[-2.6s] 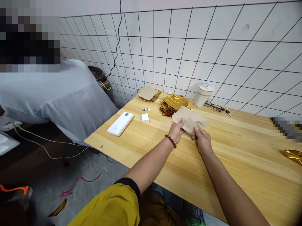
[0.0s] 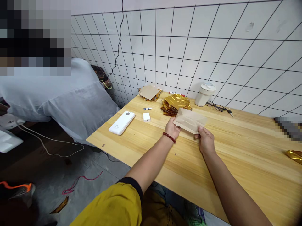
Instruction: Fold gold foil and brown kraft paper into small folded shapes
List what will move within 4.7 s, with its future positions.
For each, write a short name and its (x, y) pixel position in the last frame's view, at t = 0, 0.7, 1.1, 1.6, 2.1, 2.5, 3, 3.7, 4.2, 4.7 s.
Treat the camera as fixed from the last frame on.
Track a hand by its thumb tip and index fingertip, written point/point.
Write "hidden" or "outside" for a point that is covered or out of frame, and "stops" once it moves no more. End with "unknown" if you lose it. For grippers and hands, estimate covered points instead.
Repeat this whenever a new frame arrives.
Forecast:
gold foil sheet with brown kraft backing: (190, 121) (193, 123) (191, 124) (187, 124) (189, 121) (188, 123) (186, 122) (184, 125) stops
left hand: (175, 116)/(178, 115) (190, 121)/(190, 119) (177, 115)/(180, 114) (173, 114)/(177, 114) (186, 118)/(187, 116) (179, 116)/(180, 115) (176, 115)/(177, 113) (179, 118)/(178, 114) (185, 120)/(184, 117) (176, 115)/(177, 114)
right hand: (199, 126)/(197, 134) (193, 129)/(194, 127) (188, 131)/(189, 125) (187, 131)/(185, 131) (191, 128)/(188, 132) (191, 129)/(190, 136) (193, 129)/(192, 123) (194, 131)/(192, 124) (191, 129)/(191, 128) (191, 129)/(191, 130)

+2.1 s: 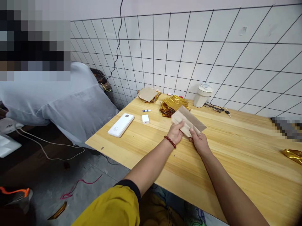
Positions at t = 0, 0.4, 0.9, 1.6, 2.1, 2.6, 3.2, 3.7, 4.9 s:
gold foil sheet with brown kraft backing: (188, 122) (186, 125) (185, 123) (183, 126) (183, 126) (184, 127) (185, 130) (189, 141) (189, 118)
left hand: (185, 119)/(186, 117) (178, 118)/(179, 116) (175, 116)/(176, 114) (177, 120)/(177, 115) (183, 121)/(182, 118) (174, 116)/(175, 116) (172, 112)/(177, 114) (189, 137)/(189, 135) (189, 127)/(186, 127)
right hand: (190, 129)/(187, 133) (189, 130)/(189, 137) (192, 130)/(190, 124) (193, 132)/(191, 125) (190, 130)/(190, 129) (190, 130)/(190, 131) (195, 131)/(195, 130) (194, 130)/(197, 127) (194, 129)/(194, 130)

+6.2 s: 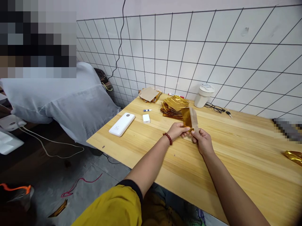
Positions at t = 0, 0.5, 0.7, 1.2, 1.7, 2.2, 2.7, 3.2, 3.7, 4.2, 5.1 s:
gold foil sheet with brown kraft backing: (191, 119) (196, 123) (197, 129) (189, 130) (191, 137) (187, 139) (185, 124) (191, 120) (191, 120) (186, 122) (189, 122)
left hand: (193, 128)/(190, 130) (192, 127)/(188, 123) (191, 124)/(189, 124) (187, 124)/(184, 122) (193, 135)/(190, 130) (193, 130)/(189, 131) (180, 116)/(178, 118) (191, 125)/(186, 123) (189, 122)/(184, 124) (188, 119)/(186, 122) (189, 126)/(183, 123)
right hand: (192, 131)/(193, 133) (188, 132)/(188, 133) (188, 132)/(190, 133) (201, 128)/(198, 127) (199, 128)/(205, 125) (196, 129)/(198, 124) (183, 138)/(188, 125) (198, 128)/(198, 126) (196, 129)/(196, 125) (190, 131)/(192, 127) (202, 127)/(198, 131)

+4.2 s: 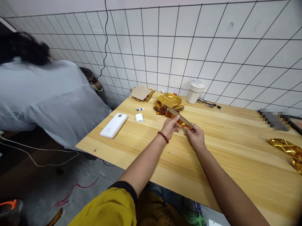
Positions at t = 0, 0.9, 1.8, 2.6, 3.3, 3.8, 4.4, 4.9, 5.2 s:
left hand: (181, 116)/(179, 119) (182, 122)/(176, 120) (179, 116)/(177, 119) (171, 112)/(173, 117) (170, 113)/(170, 117) (179, 115)/(177, 120) (171, 112)/(170, 117) (182, 118)/(180, 120) (184, 120)/(181, 123)
right hand: (183, 128)/(185, 123) (195, 123)/(191, 127) (188, 124)/(188, 125) (188, 125)/(187, 128) (188, 126)/(186, 125) (191, 123)/(188, 125) (188, 125)/(187, 130) stops

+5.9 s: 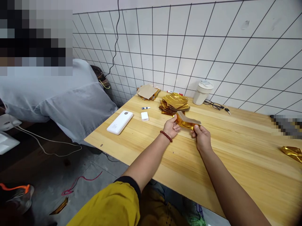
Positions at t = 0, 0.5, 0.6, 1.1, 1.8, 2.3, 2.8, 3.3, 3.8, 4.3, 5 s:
gold foil sheet with brown kraft backing: (187, 121) (189, 117) (187, 117) (186, 118) (189, 113) (187, 117) (191, 117) (189, 118) (187, 118) (187, 119) (186, 116)
left hand: (177, 113)/(177, 118) (188, 119)/(183, 122) (191, 121)/(188, 125) (194, 126)/(188, 125) (189, 121)/(185, 119) (188, 121)/(185, 120) (183, 119)/(182, 118) (186, 119)/(185, 120) (178, 112)/(185, 119) (188, 120)/(184, 122) (191, 122)/(186, 124)
right hand: (195, 124)/(193, 128) (196, 124)/(194, 128) (196, 124)/(194, 129) (193, 126)/(194, 126) (193, 125)/(193, 124) (195, 124)/(192, 129) (205, 122)/(203, 129) (196, 125)/(195, 126) (192, 127)/(196, 124) (198, 124)/(194, 124) (193, 126)/(197, 123)

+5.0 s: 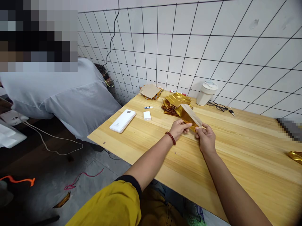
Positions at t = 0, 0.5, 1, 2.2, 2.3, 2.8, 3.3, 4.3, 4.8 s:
gold foil sheet with brown kraft backing: (189, 117) (189, 117) (200, 120) (193, 126) (195, 129) (195, 141) (190, 120) (192, 125) (190, 127)
left hand: (194, 122)/(189, 124) (194, 124)/(190, 126) (192, 122)/(190, 122) (191, 122)/(185, 120) (195, 128)/(190, 123) (197, 127)/(192, 134) (182, 112)/(181, 117) (187, 121)/(183, 122) (185, 123)/(184, 120)
right hand: (196, 127)/(200, 124) (193, 128)/(195, 126) (189, 130)/(190, 134) (202, 126)/(208, 123) (204, 125)/(212, 124) (196, 128)/(200, 123) (196, 130)/(197, 120) (200, 127)/(203, 125) (199, 129)/(200, 127)

